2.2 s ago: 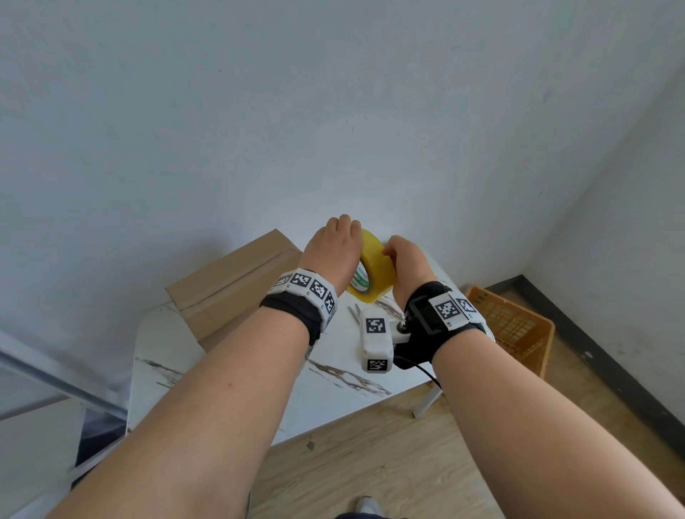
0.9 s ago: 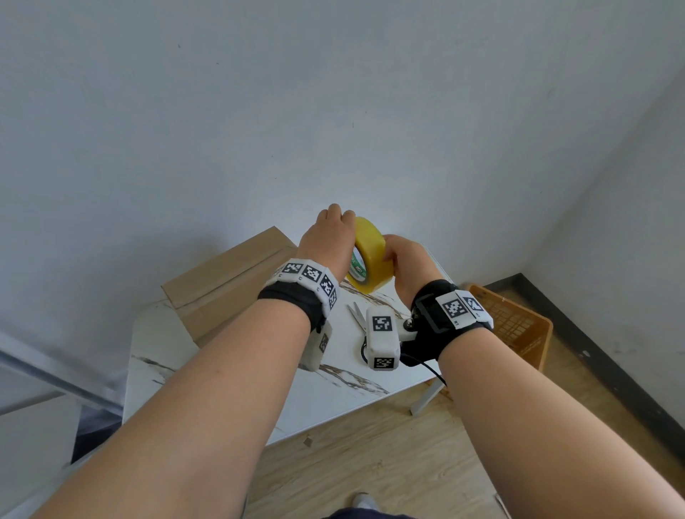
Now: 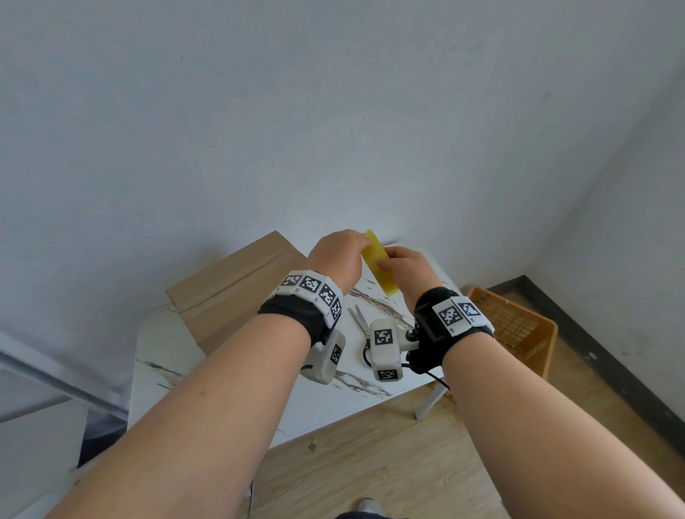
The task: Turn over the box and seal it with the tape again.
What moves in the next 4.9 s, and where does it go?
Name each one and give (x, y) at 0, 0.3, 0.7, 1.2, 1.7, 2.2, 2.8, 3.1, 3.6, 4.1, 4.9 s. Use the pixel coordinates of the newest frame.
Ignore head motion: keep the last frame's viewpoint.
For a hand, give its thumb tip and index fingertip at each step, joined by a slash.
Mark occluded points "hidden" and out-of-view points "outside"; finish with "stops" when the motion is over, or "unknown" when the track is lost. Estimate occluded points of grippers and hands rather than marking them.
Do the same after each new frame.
left hand: (349, 250)/(370, 241) (355, 240)/(369, 233) (359, 236)/(362, 242) (353, 232)/(351, 240) (350, 239)/(353, 240) (337, 256)/(356, 243) (346, 248)/(367, 237) (343, 248)/(359, 241) (343, 246)/(362, 238) (352, 244)/(362, 216) (366, 247)/(369, 229)
right hand: (380, 265)/(373, 257) (377, 265)/(369, 256) (374, 266)/(366, 257) (372, 265)/(361, 255) (377, 266)/(369, 255) (379, 253)/(373, 256) (388, 260)/(388, 258) (381, 261)/(376, 266) (391, 268)/(375, 262) (373, 249)/(371, 252) (379, 255)/(378, 244)

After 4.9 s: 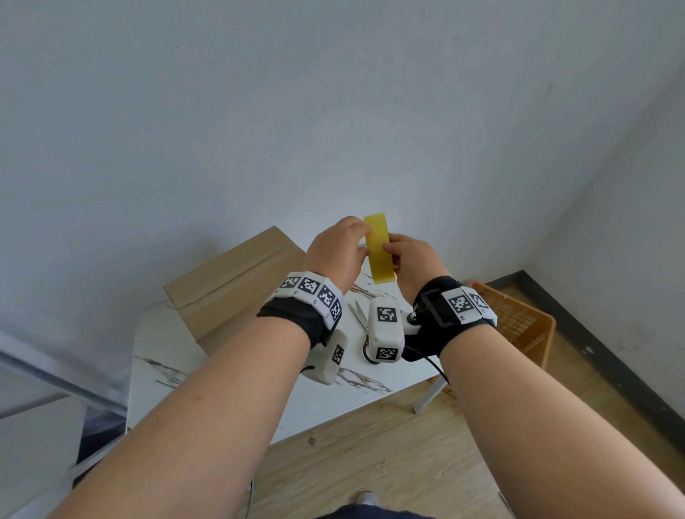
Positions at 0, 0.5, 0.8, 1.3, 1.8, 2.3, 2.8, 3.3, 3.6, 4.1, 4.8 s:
yellow roll of packing tape: (379, 248) (377, 247) (374, 250) (374, 246) (373, 246) (369, 258) (371, 250) (371, 247) (371, 243) (368, 246) (366, 245)
left hand: (368, 243)/(370, 225) (366, 247)/(366, 234) (363, 245)/(364, 236) (363, 242)/(362, 228) (363, 242)/(360, 232) (358, 254)/(351, 249) (356, 238)/(360, 232) (355, 231)/(356, 233) (353, 229)/(358, 230) (351, 230)/(358, 228) (356, 233)/(360, 225)
right hand: (380, 251)/(379, 240) (376, 249)/(377, 237) (378, 252)/(375, 242) (377, 246)/(376, 237) (378, 246)/(374, 238) (372, 253)/(368, 247) (367, 249)/(370, 239) (367, 250)/(364, 243) (370, 245)/(369, 234) stops

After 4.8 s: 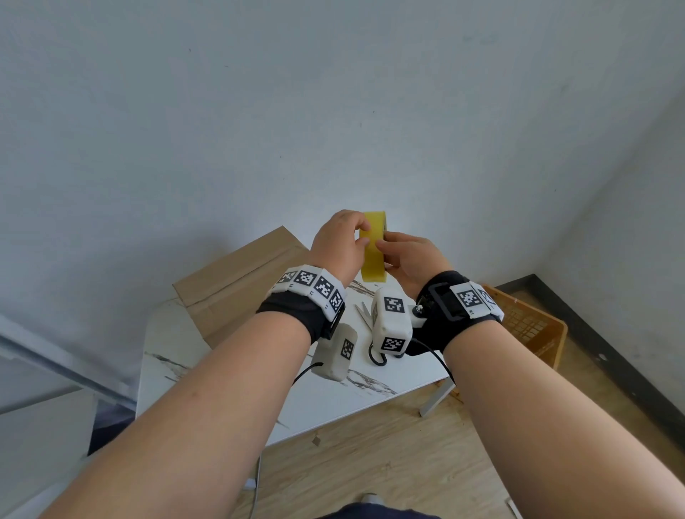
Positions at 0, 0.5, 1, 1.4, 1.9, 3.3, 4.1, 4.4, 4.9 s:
yellow roll of packing tape: (372, 246) (368, 256) (363, 259) (365, 260) (362, 250) (382, 260) (384, 263) (380, 266) (376, 269)
left hand: (363, 235)/(367, 226) (335, 237)/(359, 213) (342, 235)/(362, 204) (343, 239)/(364, 208) (338, 226)/(350, 197) (360, 232)/(364, 239) (365, 229)/(368, 231) (360, 230)/(363, 232) (344, 218)/(349, 221)
right hand: (377, 249)/(376, 241) (391, 255)/(380, 253) (373, 248)/(375, 248) (376, 258)/(379, 253) (380, 258)/(362, 253) (381, 263)/(368, 254) (378, 257)/(369, 251) (375, 254)/(369, 253) (372, 233)/(378, 258)

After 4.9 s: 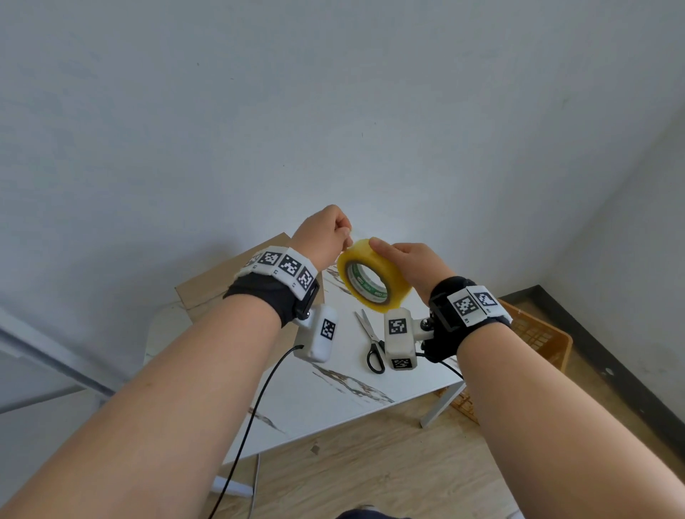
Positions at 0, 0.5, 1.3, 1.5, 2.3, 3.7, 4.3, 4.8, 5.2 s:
yellow roll of packing tape: (372, 276) (384, 291) (358, 290) (351, 289) (339, 280) (336, 274) (336, 276) (336, 279) (335, 286)
left hand: (341, 226)/(347, 229) (325, 217)/(333, 220) (293, 216)/(289, 209) (288, 221)/(285, 215) (282, 218)/(281, 220) (280, 233)/(279, 236) (278, 230)/(287, 238) (278, 227)/(278, 228) (275, 237)/(291, 242)
right hand: (369, 241)/(375, 265) (365, 254)/(382, 275) (346, 255)/(359, 268) (335, 258)/(352, 273) (320, 252)/(339, 259) (312, 253)/(332, 250) (312, 253)/(332, 251) (314, 252)/(335, 251) (316, 252)/(336, 257)

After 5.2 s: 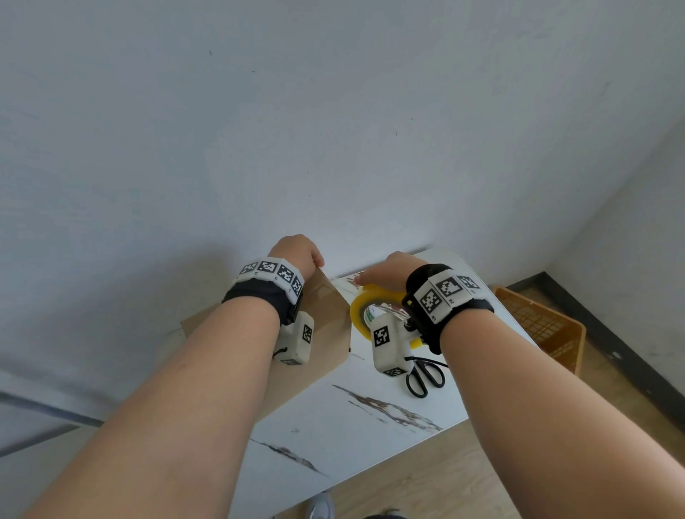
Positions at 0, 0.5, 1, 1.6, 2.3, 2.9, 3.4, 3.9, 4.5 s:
yellow roll of packing tape: (383, 316) (381, 332) (384, 353) (385, 351) (385, 372) (377, 350) (376, 350) (401, 331) (418, 308)
left hand: (304, 258)/(321, 262) (309, 265)/(320, 263) (305, 261)/(320, 261) (327, 269)/(323, 265) (326, 271)/(321, 263) (335, 287)/(322, 259) (319, 275)/(331, 278) (342, 275)/(353, 269) (395, 303)/(387, 276)
right hand: (359, 277)/(380, 281) (361, 297)/(374, 318) (356, 306)/(374, 333) (358, 308)/(375, 334) (359, 329)/(375, 354) (345, 307)/(371, 328) (349, 303)/(375, 331) (424, 295)/(419, 279) (431, 295)/(426, 302)

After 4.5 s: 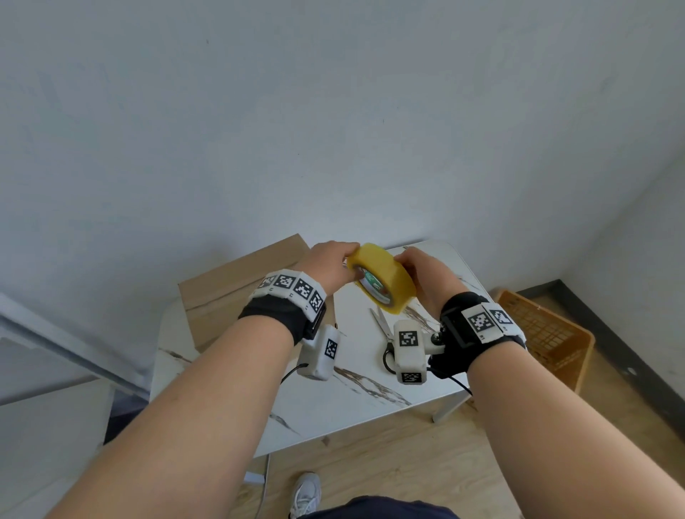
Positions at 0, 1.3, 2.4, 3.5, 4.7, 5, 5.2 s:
yellow roll of packing tape: (381, 277) (379, 269) (374, 268) (372, 267) (371, 264) stops
left hand: (360, 271)/(359, 249) (355, 253)/(366, 239) (378, 248)/(370, 253) (372, 260)/(362, 244) (363, 255)/(365, 252) (354, 256)/(359, 249) (357, 251)/(361, 254)
right hand: (392, 264)/(388, 271) (394, 274)/(382, 277) (389, 269)/(387, 279) (379, 279)/(371, 266) (367, 280)/(367, 262) stops

